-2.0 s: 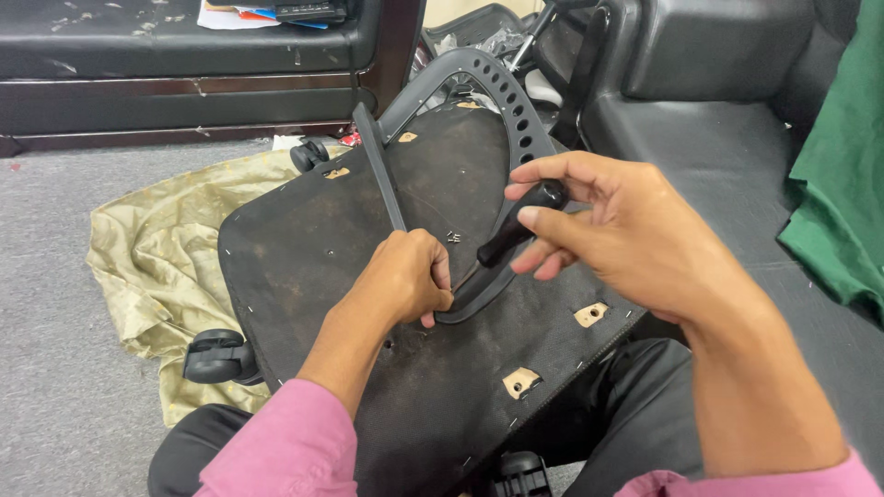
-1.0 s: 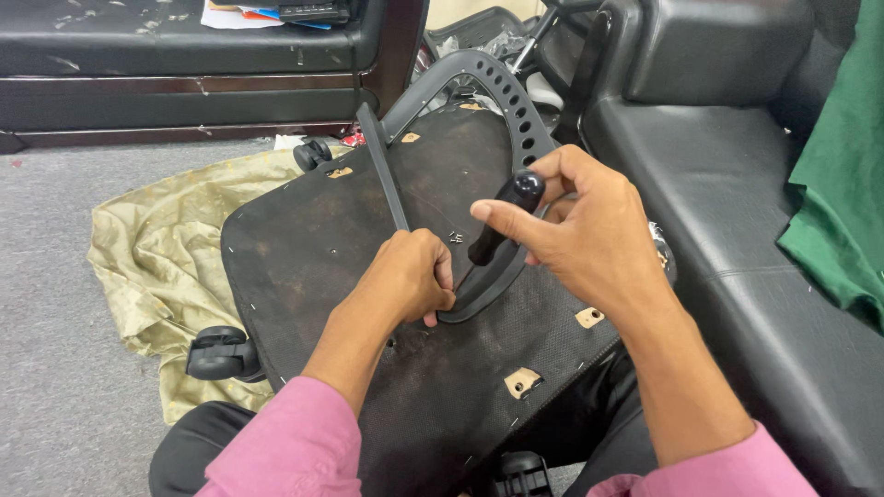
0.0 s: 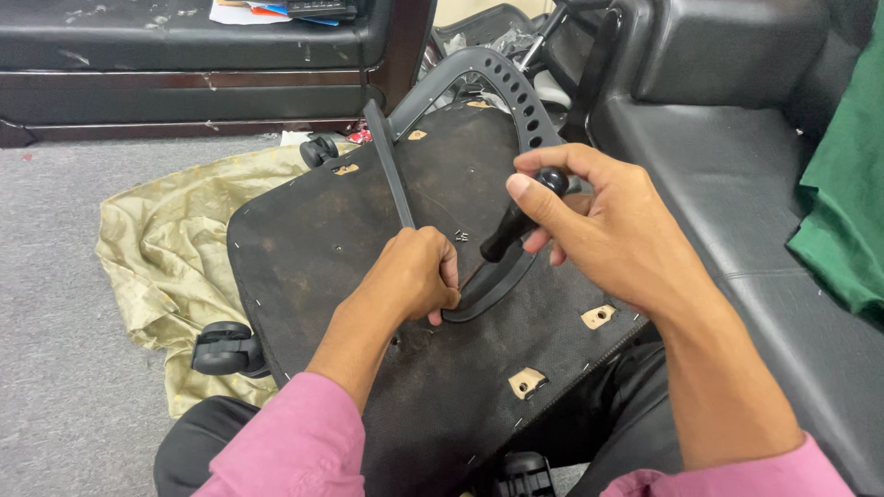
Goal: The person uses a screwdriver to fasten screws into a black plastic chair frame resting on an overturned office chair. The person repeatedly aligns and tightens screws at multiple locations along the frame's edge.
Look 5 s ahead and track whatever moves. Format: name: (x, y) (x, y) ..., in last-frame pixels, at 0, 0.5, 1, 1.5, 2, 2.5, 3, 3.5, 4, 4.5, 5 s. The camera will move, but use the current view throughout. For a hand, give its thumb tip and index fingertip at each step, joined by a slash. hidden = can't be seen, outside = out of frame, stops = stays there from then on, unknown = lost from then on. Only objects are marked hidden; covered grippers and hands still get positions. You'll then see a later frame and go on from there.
black-handled screwdriver: (510, 229) (509, 222) (515, 230) (517, 238) (522, 237) (528, 234) (535, 238) (515, 229) (520, 227) (509, 226) (520, 226)
right hand: (518, 193)/(522, 175) (521, 197)/(520, 163) (524, 197)/(529, 180) (521, 208)/(537, 195) (533, 203)/(561, 207) (534, 189)/(544, 177) (535, 189)/(543, 168) (522, 192)/(552, 181) (511, 183)/(547, 180) (510, 196)/(523, 158) (536, 182)/(540, 157)

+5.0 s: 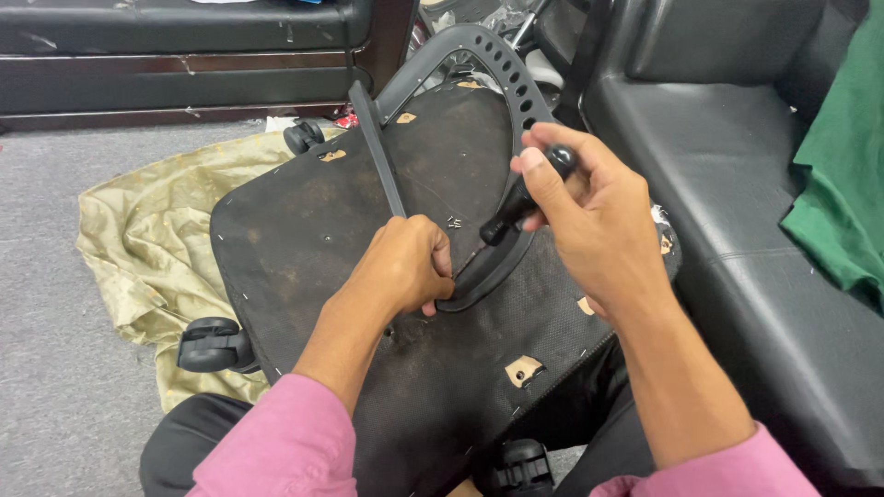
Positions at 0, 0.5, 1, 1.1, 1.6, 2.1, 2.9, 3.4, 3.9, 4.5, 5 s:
black-handled screwdriver: (510, 211) (501, 204) (510, 210) (504, 213) (513, 217) (526, 217) (483, 199) (493, 202) (503, 213) (522, 220) (515, 220)
right hand: (524, 164)/(528, 138) (505, 178)/(512, 117) (524, 170)/(523, 129) (501, 179)/(511, 159) (507, 173)/(533, 178) (535, 180)/(563, 193) (500, 206)/(503, 154) (499, 188)/(506, 129) (504, 182)/(517, 159) (513, 187)/(526, 180) (518, 193)/(520, 170)

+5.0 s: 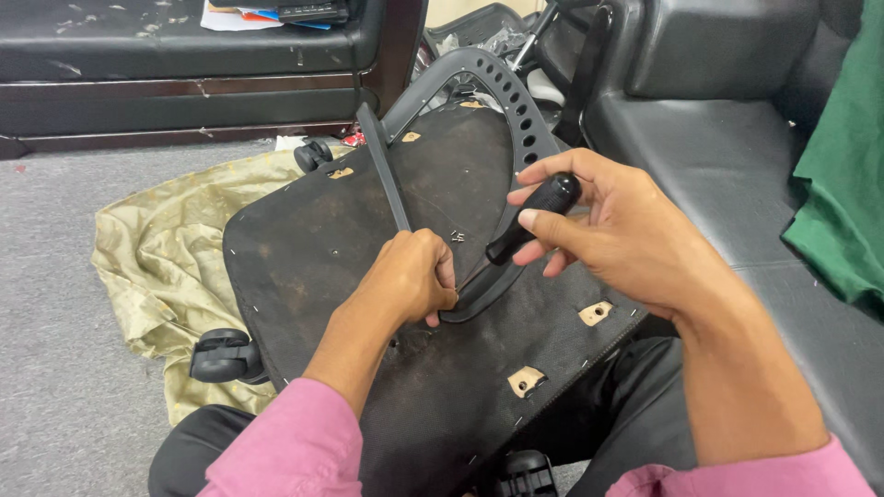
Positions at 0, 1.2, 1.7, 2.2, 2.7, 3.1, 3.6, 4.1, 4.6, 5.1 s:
black-handled screwdriver: (518, 232) (606, 196) (598, 199) (589, 201) (580, 202) (583, 202) (572, 202) (572, 202) (577, 197) (583, 194)
left hand: (443, 300)/(440, 297) (490, 264)/(474, 242) (491, 267)/(479, 233) (491, 266)/(485, 223) (489, 266)/(485, 217) (488, 264)/(484, 221) (485, 268)/(481, 209) (480, 266)/(477, 207) (475, 276)/(467, 219) (478, 263)/(471, 238)
right hand: (520, 206)/(523, 184) (633, 136)/(651, 177) (627, 138)/(644, 174) (612, 144)/(631, 182) (589, 148)/(630, 182) (598, 146)/(635, 185) (581, 156)/(620, 185) (582, 157)/(618, 183) (589, 148)/(626, 178) (598, 146)/(632, 176)

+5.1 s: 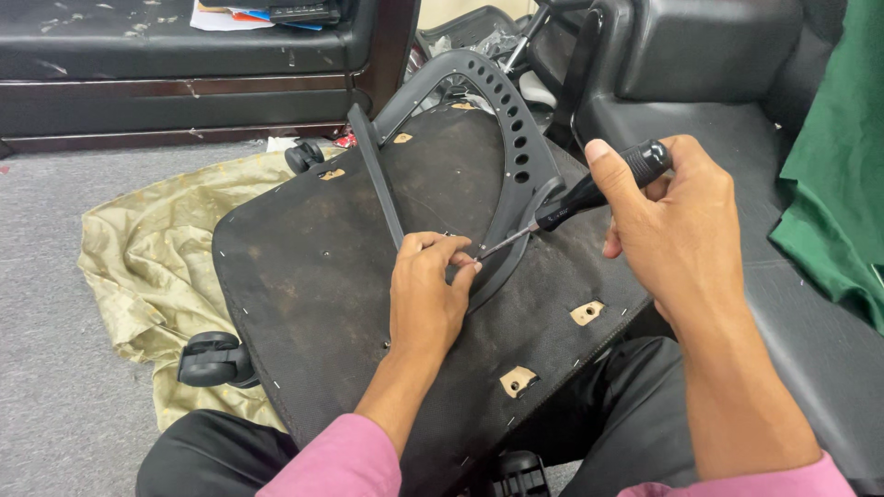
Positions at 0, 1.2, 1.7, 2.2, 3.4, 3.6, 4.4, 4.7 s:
black-handled screwdriver: (579, 197) (581, 207) (580, 208) (578, 209) (570, 212) (571, 214) (568, 195) (572, 191)
right hand: (593, 150)/(626, 179) (593, 156)/(624, 188) (596, 157)/(625, 187) (592, 160)/(621, 190) (579, 164)/(616, 200) (575, 173)/(616, 207) (597, 161)/(600, 169) (612, 153)/(610, 161)

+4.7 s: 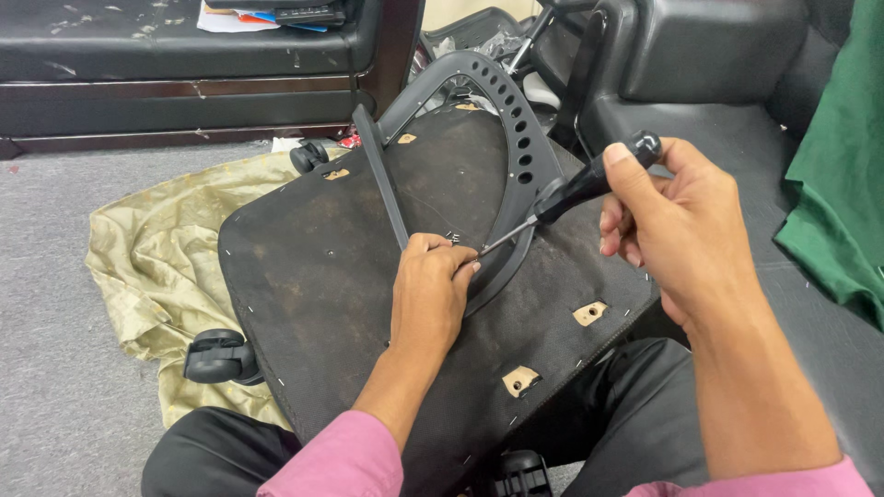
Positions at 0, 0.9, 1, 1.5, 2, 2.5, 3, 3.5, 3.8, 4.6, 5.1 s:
black-handled screwdriver: (575, 191) (621, 219) (621, 219) (621, 217) (629, 195) (584, 190) (509, 212) (494, 221) stops
small metal screw: (479, 255) (498, 251) (498, 252) (498, 254) (489, 245) (476, 266) (442, 293) (440, 295) (442, 295) (442, 296) hidden
left hand: (474, 264)/(474, 253) (492, 261)/(492, 248) (494, 263)/(493, 250) (497, 272)/(494, 250) (465, 279)/(468, 250) (440, 280)/(467, 257) (433, 278)/(460, 272) (434, 280)/(458, 277) (434, 279)/(459, 278) (434, 279)/(456, 287) (434, 278)/(452, 293)
right hand: (614, 152)/(612, 160) (700, 174)/(673, 211) (699, 175)/(672, 212) (699, 172)/(671, 210) (717, 143)/(685, 185) (646, 122)/(632, 153) (526, 161)/(536, 171) (502, 176)/(516, 181) (501, 179)/(515, 184) (495, 181)/(510, 186) (493, 183)/(507, 184)

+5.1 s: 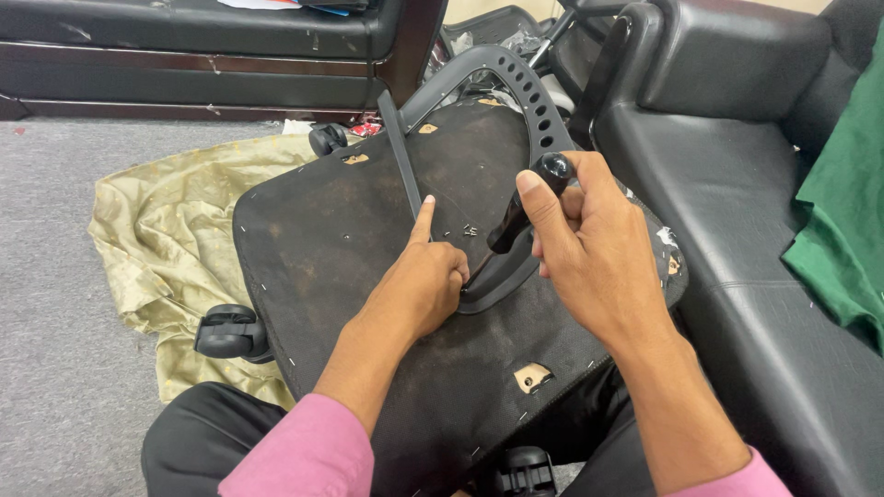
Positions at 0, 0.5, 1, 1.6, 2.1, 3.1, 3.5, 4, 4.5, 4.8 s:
black-handled screwdriver: (514, 218) (513, 219) (508, 222) (505, 222) (505, 223) (500, 241) (517, 271) (525, 269) (512, 259) (518, 246)
left hand: (449, 272)/(464, 288) (448, 272)/(458, 288) (451, 278)/(459, 286) (446, 276)/(455, 291) (449, 277)/(457, 291) (453, 295)/(455, 303) (448, 294)/(454, 302) (443, 290)/(468, 290) stops
right hand: (524, 178)/(534, 181) (521, 179)/(535, 181) (516, 182)/(528, 179) (510, 187)/(521, 183) (511, 188)/(523, 180) (492, 240)/(508, 189) (530, 290)/(537, 194) (536, 277)/(553, 213) (501, 264)/(537, 219) (527, 227)/(556, 186)

